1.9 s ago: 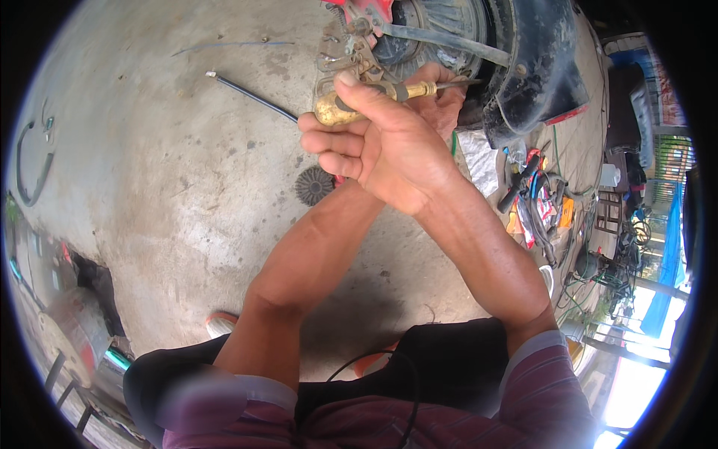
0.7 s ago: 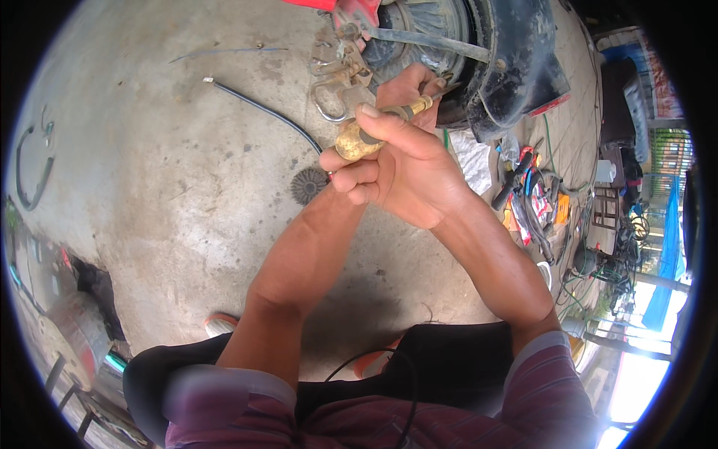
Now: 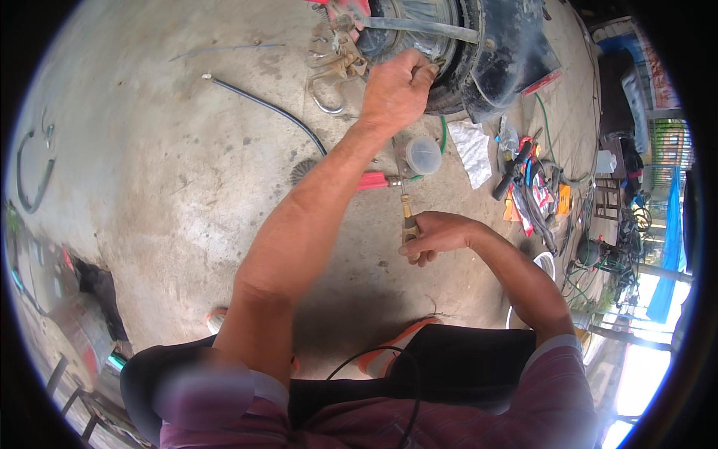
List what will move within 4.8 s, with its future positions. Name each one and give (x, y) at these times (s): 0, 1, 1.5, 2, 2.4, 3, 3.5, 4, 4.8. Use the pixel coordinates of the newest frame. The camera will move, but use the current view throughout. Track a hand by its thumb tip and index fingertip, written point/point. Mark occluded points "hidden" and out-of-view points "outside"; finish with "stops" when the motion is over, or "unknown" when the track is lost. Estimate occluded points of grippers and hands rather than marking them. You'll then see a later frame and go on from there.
yellow-handled screwdriver: (407, 209) (375, 204) (361, 202) (361, 202) (360, 200) (358, 200) (431, 210) (484, 86) (458, 83)
left hand: (430, 69)/(425, 70) (430, 72)/(421, 75) (426, 72)/(419, 72) (429, 75)/(421, 76) (427, 67)/(419, 73) (426, 77)/(420, 87) (428, 80)/(421, 93) (424, 89)/(420, 96) (430, 92)/(422, 99)
right hand: (401, 253)/(408, 252) (432, 99)/(436, 85) (421, 103)/(429, 88) (388, 184)/(396, 187) (340, 231)/(362, 238) (335, 218)/(339, 233) (439, 246)/(446, 235) (539, 137)/(513, 89) (500, 110)/(487, 77)

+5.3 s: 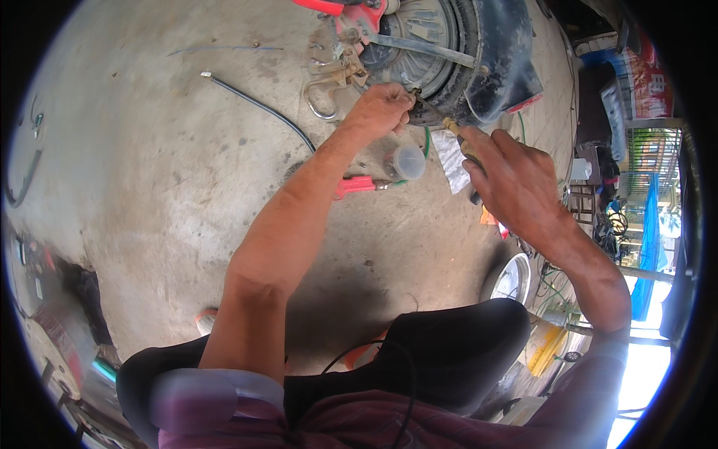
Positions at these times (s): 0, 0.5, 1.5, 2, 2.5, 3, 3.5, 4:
yellow-handled screwdriver: (453, 127) (450, 121) (432, 142) stops
left hand: (413, 98)/(407, 111) (411, 94)/(409, 111) (402, 98)/(403, 112) stops
right hand: (473, 168)/(469, 130) (472, 154)/(464, 121) (429, 157)/(416, 153) (433, 161)/(423, 155) (440, 168)/(435, 162) (440, 145)/(432, 151) (429, 157)/(435, 168) (429, 169)/(432, 171)

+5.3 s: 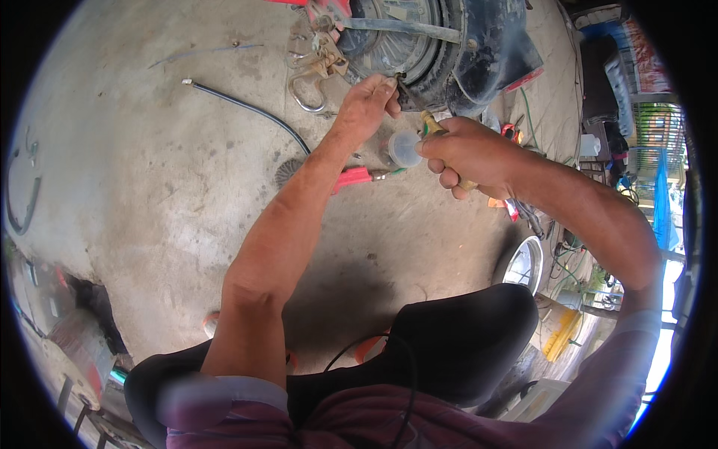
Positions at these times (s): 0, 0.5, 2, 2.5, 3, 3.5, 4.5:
yellow-handled screwdriver: (431, 123) (427, 131) (430, 125) (431, 134) (422, 134) (416, 142) (366, 145)
left hand: (390, 82)/(394, 98) (389, 85)/(392, 100) (385, 84)/(412, 110) (386, 83)/(410, 90) (379, 80)/(404, 89) (394, 100)/(417, 126) (390, 80)/(384, 85)
right hand: (423, 149)/(435, 163) (424, 166)/(435, 162) (430, 160)/(439, 164) (430, 165)/(442, 162) (423, 168)/(434, 157) (403, 155)/(400, 164) (394, 94)/(403, 99)

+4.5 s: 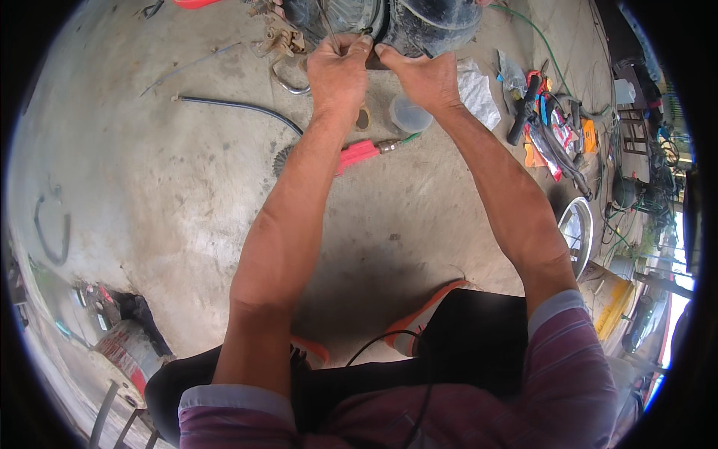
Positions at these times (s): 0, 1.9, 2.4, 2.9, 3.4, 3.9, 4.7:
yellow-handled screwdriver: (362, 116) (383, 115) (446, 61) (409, 8) (425, 61) (420, 100) (432, 100)
left hand: (366, 39)/(364, 46) (352, 44)/(378, 60) (374, 41)/(371, 43) (386, 37)/(386, 39) (387, 33)/(388, 41) (380, 31)/(382, 42) (378, 30)/(391, 51)
right hand: (377, 53)/(394, 57) (392, 145)/(399, 145) (517, 76)/(465, 49) (474, 9)/outside (465, 129)/(431, 61) (402, 141)/(405, 137) (418, 136)/(422, 142)

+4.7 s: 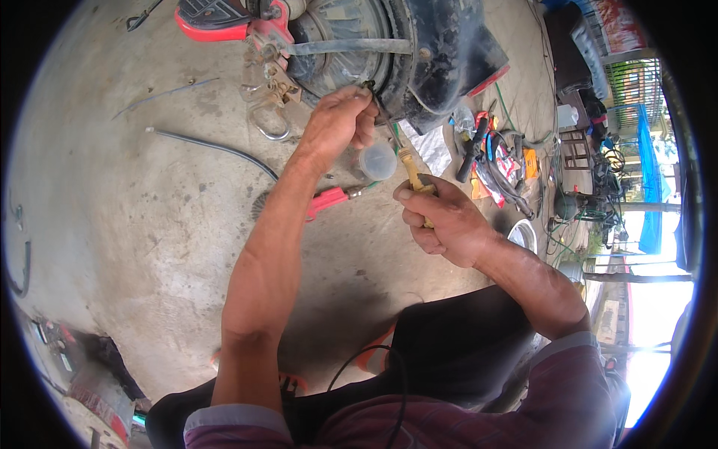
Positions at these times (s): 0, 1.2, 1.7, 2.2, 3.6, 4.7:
yellow-handled screwdriver: (407, 161) (420, 153) (420, 88) (398, 81) (385, 131) (378, 131)
left hand: (365, 92)/(373, 112) (363, 97)/(372, 111) (364, 98)/(374, 113) (372, 98)/(381, 114) (350, 105)/(357, 119) (323, 90)/(353, 88)
right hand: (401, 196)/(401, 200) (424, 192)/(424, 180) (475, 116)/(455, 85) (443, 81)/(446, 77) (417, 175)/(404, 130) (393, 166)/(397, 135)

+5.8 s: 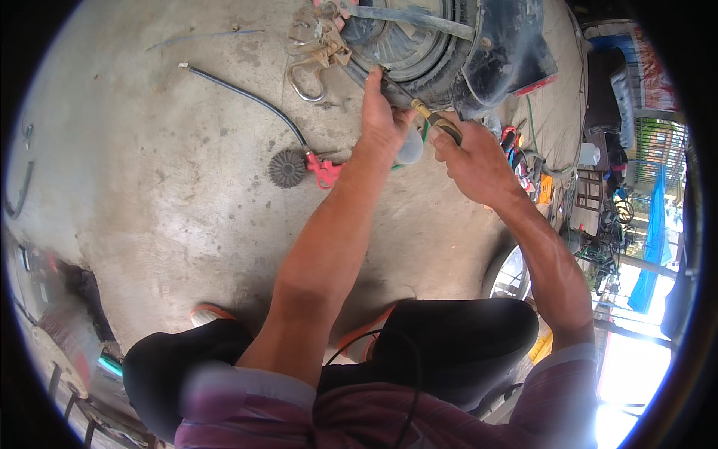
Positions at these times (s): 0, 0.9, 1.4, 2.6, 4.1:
yellow-handled screwdriver: (422, 109) (425, 128) (436, 128) (426, 120) (410, 161)
left hand: (374, 65)/(397, 64) (385, 69)/(414, 71) (390, 71)/(416, 68) (385, 71)/(417, 80) (401, 129)/(424, 142)
right hand: (434, 136)/(435, 131) (419, 151)/(422, 156) (441, 155)/(450, 142) (425, 150)/(423, 153) (418, 188)/(421, 163)

